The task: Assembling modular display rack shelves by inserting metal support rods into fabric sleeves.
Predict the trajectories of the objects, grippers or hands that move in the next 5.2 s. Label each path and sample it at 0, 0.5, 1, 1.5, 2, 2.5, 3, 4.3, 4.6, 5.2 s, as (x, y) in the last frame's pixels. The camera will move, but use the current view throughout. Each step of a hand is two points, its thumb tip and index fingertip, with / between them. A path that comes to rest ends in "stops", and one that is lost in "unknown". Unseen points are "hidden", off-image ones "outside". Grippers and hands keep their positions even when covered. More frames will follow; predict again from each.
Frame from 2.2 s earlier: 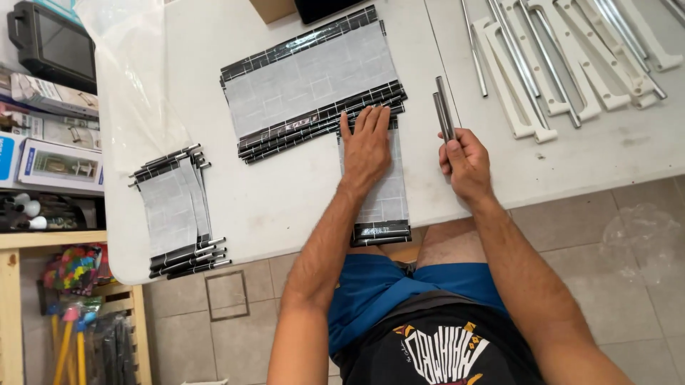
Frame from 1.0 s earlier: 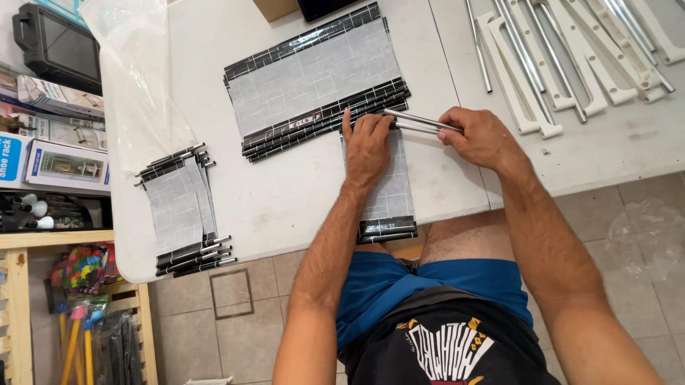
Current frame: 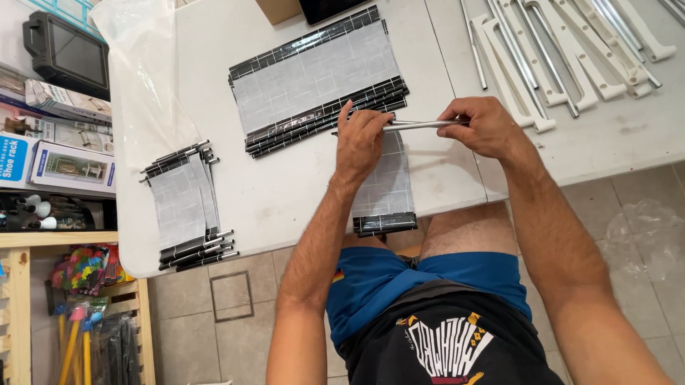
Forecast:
small gray fabric sleeve with black ends: (382, 180) (385, 176) (386, 180) (387, 181) (374, 163) stops
short metal rod: (415, 125) (413, 122) (414, 126) (382, 127) hidden hidden hidden hidden hidden hidden
short metal rod: (426, 122) (418, 104) (419, 118) (407, 55) (463, 134) (425, 133) (420, 136) (430, 136) (430, 148) (425, 144)
left hand: (386, 124)/(390, 117) (395, 131)/(395, 115) (398, 135)/(400, 120) (402, 122)/(402, 126) (398, 201)/(393, 187) (407, 230)/(402, 198) (408, 225)/(400, 197) (403, 224)/(398, 201) stops
right hand: (442, 133)/(442, 127) (442, 116)/(443, 113) (443, 121)/(445, 118) (406, 79)/(397, 78) (471, 142)/(462, 147) (433, 146)/(422, 148) (428, 149)/(419, 150) (434, 150)/(430, 147) (435, 164)/(434, 159) (432, 161)/(429, 156)

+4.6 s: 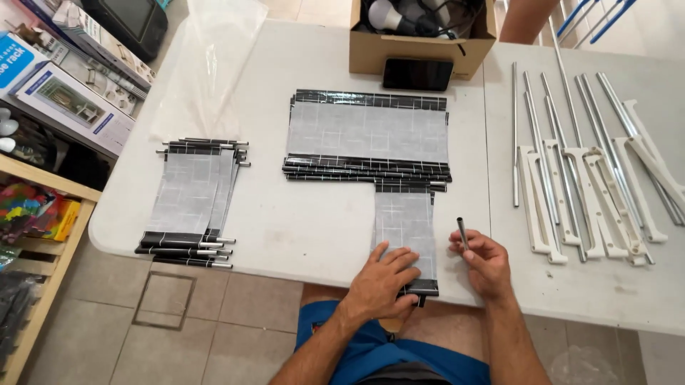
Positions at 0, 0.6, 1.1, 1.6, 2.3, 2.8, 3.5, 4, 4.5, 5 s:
short metal rod: (464, 237) (460, 232) (467, 240) (444, 248) (412, 259) (530, 156) (493, 180) (407, 267) (484, 232) (488, 267)
left hand: (415, 300)/(418, 273) (416, 300)/(418, 274) (416, 299)/(419, 272) (418, 299)/(420, 276) (416, 298)/(420, 271) (420, 296)/(417, 272) (420, 294)/(419, 272) (424, 292)/(421, 270) (421, 244)/(429, 220) (275, 174)/(265, 166)
right hand: (465, 254)/(464, 249) (461, 249)/(459, 244) (469, 259)/(464, 259) (457, 300)/(441, 299) (437, 266)/(442, 263) (522, 190)/(524, 191) (502, 209)/(496, 205) (428, 268)/(409, 261) (456, 249)/(456, 247) (457, 277)/(447, 276)

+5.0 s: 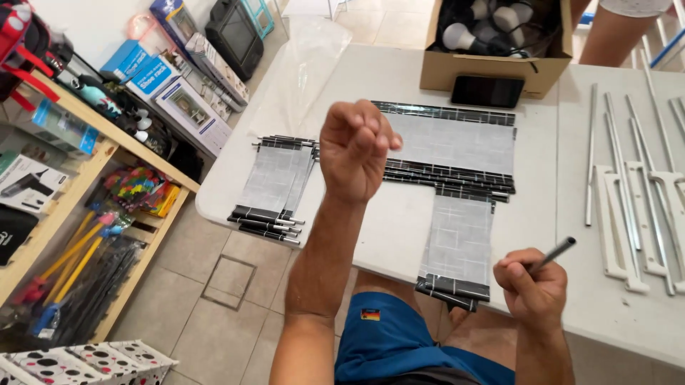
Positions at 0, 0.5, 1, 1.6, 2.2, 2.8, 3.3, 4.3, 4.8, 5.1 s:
small gray fabric sleeve with black ends: (459, 241) (459, 241) (459, 241) (459, 241) (457, 236) (459, 225) (457, 227) (462, 230) (382, 204) (340, 190)
short metal rod: (546, 260) (517, 240) (450, 276) (660, 258) (575, 247) (507, 290) (507, 292) (492, 276) hidden hidden
left hand: (367, 133)/(359, 128) (376, 172)/(376, 177) (453, 274)/(474, 264) (337, 140)/(308, 109) (477, 309)/(486, 287) (461, 271)/(461, 265) (461, 275)/(462, 268) (474, 277)/(464, 268) unknown
right hand: (512, 267)/(502, 266) (490, 250)/(471, 254) (453, 288)/(454, 297) outside (592, 250)/(550, 239) (524, 309)/(515, 293) (524, 311)/(516, 296) (504, 285)/(499, 274) (473, 284)/(476, 258) (467, 278)/(474, 259)

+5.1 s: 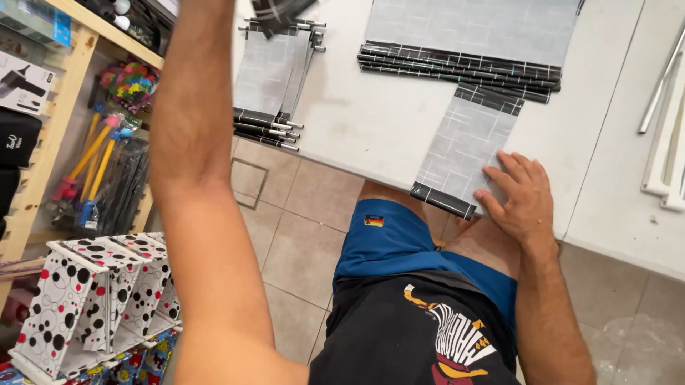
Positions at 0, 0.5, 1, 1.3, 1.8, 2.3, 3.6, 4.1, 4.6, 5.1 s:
small gray fabric sleeve with black ends: (339, 87) (271, 64) (266, 66) stops
short metal rod: hidden hidden hidden hidden hidden hidden outside outside outside (615, 160)
short metal rod: hidden hidden hidden hidden hidden hidden outside outside outside (628, 167)
right hand: (475, 191)/(487, 170) (510, 181)/(513, 160) outside/(629, 42) (555, 159)/(537, 165) (544, 212)/(542, 197) outside outside outside outside (614, 174)/(606, 151)

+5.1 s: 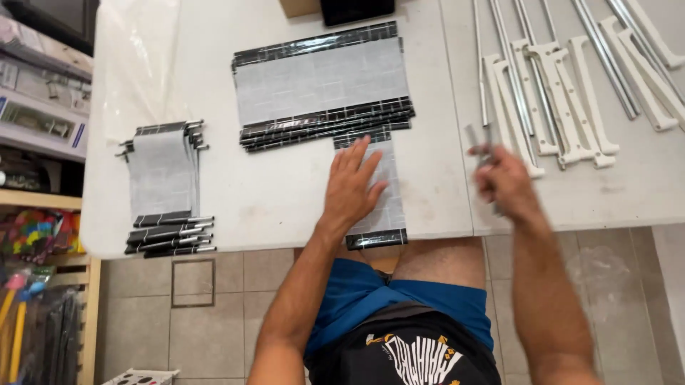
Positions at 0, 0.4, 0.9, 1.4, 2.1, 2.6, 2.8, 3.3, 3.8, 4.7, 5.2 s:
small gray fabric sleeve with black ends: (375, 190) (361, 214) stops
short metal rod: (481, 156) (431, 178) (418, 177) (419, 171) (415, 183) stops
short metal rod: (491, 158) (446, 178) (422, 177) (430, 170) (428, 185) stops
left hand: (387, 180)/(380, 153) (383, 171)/(376, 148) (384, 170)/(383, 159) (383, 172)/(381, 162) (386, 177)/(386, 165) (385, 177)/(386, 164) (385, 176)/(386, 164) (385, 174)/(384, 164) (381, 169)/(382, 165) (378, 169)/(382, 164) (373, 166)/(383, 165)
right hand: (484, 168)/(472, 151) (443, 192)/(433, 179) (428, 185)/(427, 179) (430, 180)/(426, 174) (429, 193)/(425, 187) stops

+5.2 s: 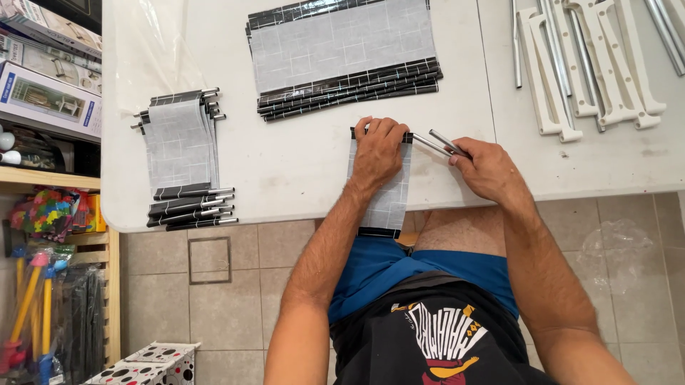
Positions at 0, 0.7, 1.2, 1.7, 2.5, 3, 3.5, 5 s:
small gray fabric sleeve with black ends: (381, 184) (381, 183) (381, 183) (381, 183) (406, 180) (380, 123) (371, 108) (366, 109)
short metal rod: (438, 150) (435, 151) (433, 155) (437, 147) (418, 130) (385, 64) (383, 56) (371, 59)
short metal rod: (454, 148) (452, 150) (447, 153) (447, 148) (452, 104) (495, 108) (447, 171) (405, 167)
left hand: (396, 134)/(407, 132) (394, 135)/(406, 132) (396, 134)/(406, 133) (398, 135)/(408, 136) (433, 132)/(436, 112) (399, 66)/(410, 63) (376, 168)/(374, 157) (375, 160)/(373, 159)
right hand: (454, 159)/(447, 155) (452, 163)/(445, 161) (445, 167)/(437, 163) (448, 155)/(446, 142) (434, 104)/(438, 112) (481, 103)/(466, 112) (455, 179)/(448, 165) (422, 173)/(416, 167)

